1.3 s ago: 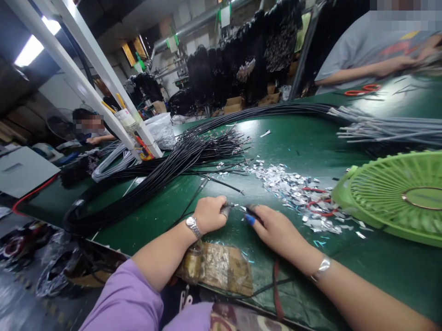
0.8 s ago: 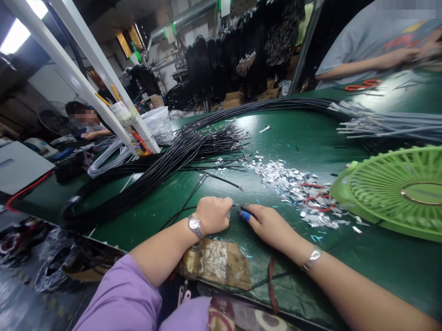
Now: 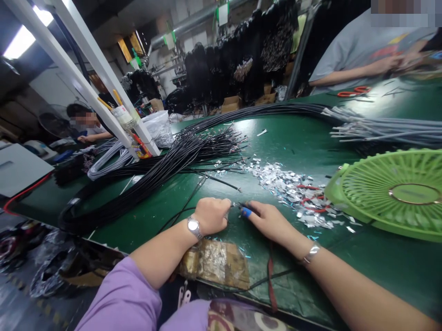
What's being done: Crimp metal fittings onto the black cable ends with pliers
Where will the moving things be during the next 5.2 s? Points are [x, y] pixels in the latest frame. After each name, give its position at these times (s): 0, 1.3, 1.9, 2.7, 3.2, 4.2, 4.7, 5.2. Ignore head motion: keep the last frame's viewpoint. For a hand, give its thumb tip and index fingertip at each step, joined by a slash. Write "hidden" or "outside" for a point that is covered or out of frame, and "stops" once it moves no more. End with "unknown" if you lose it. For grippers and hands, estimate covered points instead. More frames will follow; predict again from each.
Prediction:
small black pliers with red strap: [249, 208] [253, 205] [257, 202] [262, 205] [254, 203] [249, 207] [246, 207] [257, 208]
left hand: [221, 213]/[224, 210] [237, 212]/[233, 215] [230, 212]/[230, 211] [231, 212]/[231, 211] [232, 203]/[230, 206] [232, 206]/[231, 205] [240, 202]/[229, 211] [238, 205]/[229, 213]
right hand: [242, 208]/[246, 217] [239, 208]/[240, 209] [242, 205]/[244, 209] [240, 208]/[247, 209] [246, 205]/[243, 214] [240, 209]/[233, 210] [242, 211]/[233, 213] [247, 209]/[239, 205]

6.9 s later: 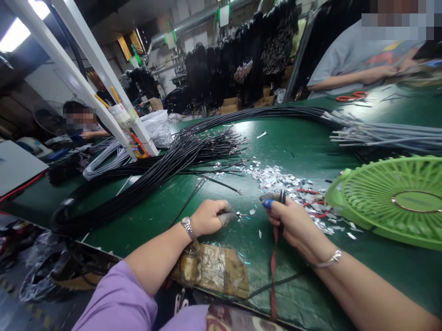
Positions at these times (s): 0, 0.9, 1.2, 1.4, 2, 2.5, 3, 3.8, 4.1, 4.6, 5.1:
small black pliers with red strap: [282, 199] [248, 214] [246, 214] [246, 214] [247, 214] [246, 217] [247, 215] [247, 218] [254, 216] [247, 217] [246, 218]
left hand: [236, 216]/[229, 219] [239, 208]/[228, 215] [236, 211]/[227, 216] [237, 212]/[228, 217] [237, 211]/[229, 218] [236, 214]/[227, 221] [236, 211]/[228, 218] [238, 213]/[226, 217] stops
right hand: [258, 201]/[262, 201] [254, 218]/[245, 217] [256, 219]/[246, 218] [256, 219]/[246, 221] [255, 218]/[246, 220] [254, 220]/[244, 221] [254, 219]/[244, 221] [254, 222]/[245, 224] [250, 217]/[244, 217] [250, 221]/[242, 215] [252, 220]/[245, 222]

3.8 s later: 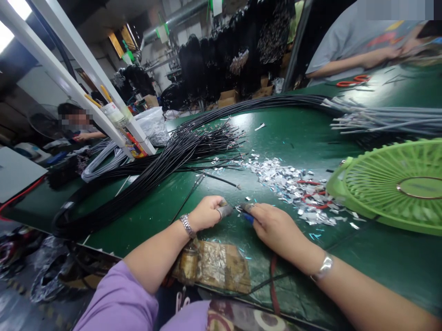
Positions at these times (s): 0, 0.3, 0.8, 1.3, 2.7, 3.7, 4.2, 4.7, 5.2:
small black pliers with red strap: [247, 212] [253, 210] [246, 212] [246, 212] [258, 210] [260, 208] [259, 207] [247, 209] [244, 209]
black cable with stripped end: [233, 208] [233, 206] [233, 207] [234, 209] [238, 211] [239, 217] [235, 206] [234, 203] [235, 207]
left hand: [237, 208]/[225, 213] [236, 207]/[225, 212] [238, 208]/[225, 213] [238, 210]/[225, 214] [242, 209]/[231, 216] [244, 220]/[231, 222] [239, 205]/[228, 211] [238, 200]/[228, 210] [240, 203]/[229, 212]
right hand: [254, 216]/[245, 218] [249, 212]/[244, 212] [250, 215]/[241, 210] [252, 215]/[244, 217] [244, 210]/[242, 203] [243, 219]/[243, 210] [246, 208]/[244, 206] [245, 211]/[238, 211] [240, 213]/[237, 214]

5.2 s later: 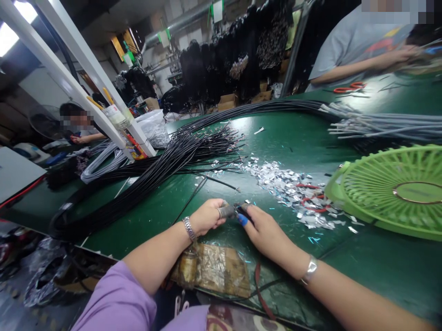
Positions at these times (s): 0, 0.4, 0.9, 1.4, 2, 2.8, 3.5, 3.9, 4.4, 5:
left hand: [240, 206]/[229, 215] [236, 204]/[227, 210] [239, 214]/[230, 218] [238, 216]/[230, 218] [239, 213]/[230, 218] [238, 216]/[230, 219] [236, 209]/[228, 214] [240, 210]/[229, 214] [239, 208]/[227, 213] [235, 206]/[226, 211]
right hand: [240, 216]/[236, 217] [243, 218]/[235, 216] [237, 212]/[239, 215] [234, 218]/[242, 221] [237, 216]/[241, 219] [240, 216]/[243, 218] [240, 205]/[241, 219] [232, 214]/[239, 214] [235, 214]/[246, 220] [235, 211]/[237, 216]

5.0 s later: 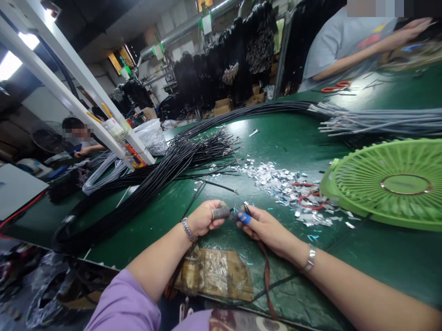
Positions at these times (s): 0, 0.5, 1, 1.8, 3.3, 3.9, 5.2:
small black pliers with red strap: [247, 211] [245, 215] [246, 216] [250, 218] [253, 216] [248, 225] [252, 216]
black cable with stripped end: [231, 211] [234, 219] [233, 213] [234, 217] [232, 215] [232, 225] [236, 215]
left hand: [233, 209]/[225, 214] [238, 219]/[228, 222] [235, 212]/[226, 216] [235, 217]/[226, 220] [234, 216]/[224, 220] [233, 231]/[231, 230] [240, 216]/[228, 219]
right hand: [233, 213]/[237, 218] [232, 222]/[240, 222] [229, 221]/[237, 218] [233, 218]/[243, 223] [237, 218]/[241, 217] [237, 234]/[245, 234] [231, 223]/[241, 223]

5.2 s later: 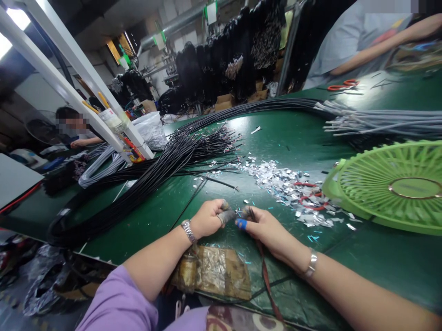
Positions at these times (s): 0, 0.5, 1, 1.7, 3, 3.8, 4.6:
small black pliers with red strap: [252, 215] [256, 210] [254, 211] [267, 224] [272, 205] [251, 214] [256, 213]
black cable with stripped end: [235, 213] [235, 213] [236, 214] [231, 212] [229, 207] [234, 212] [235, 213]
left hand: [240, 214]/[227, 217] [236, 216]/[229, 218] [240, 214]/[230, 219] [235, 215]/[224, 218] [231, 204]/[222, 210] [237, 212]/[226, 215] [238, 214]/[228, 217]
right hand: [231, 221]/[241, 221] [236, 217]/[242, 216] [242, 216]/[247, 217] [258, 237]/[259, 234] [253, 201]/[261, 210] [234, 217]/[240, 218] [234, 216]/[241, 216]

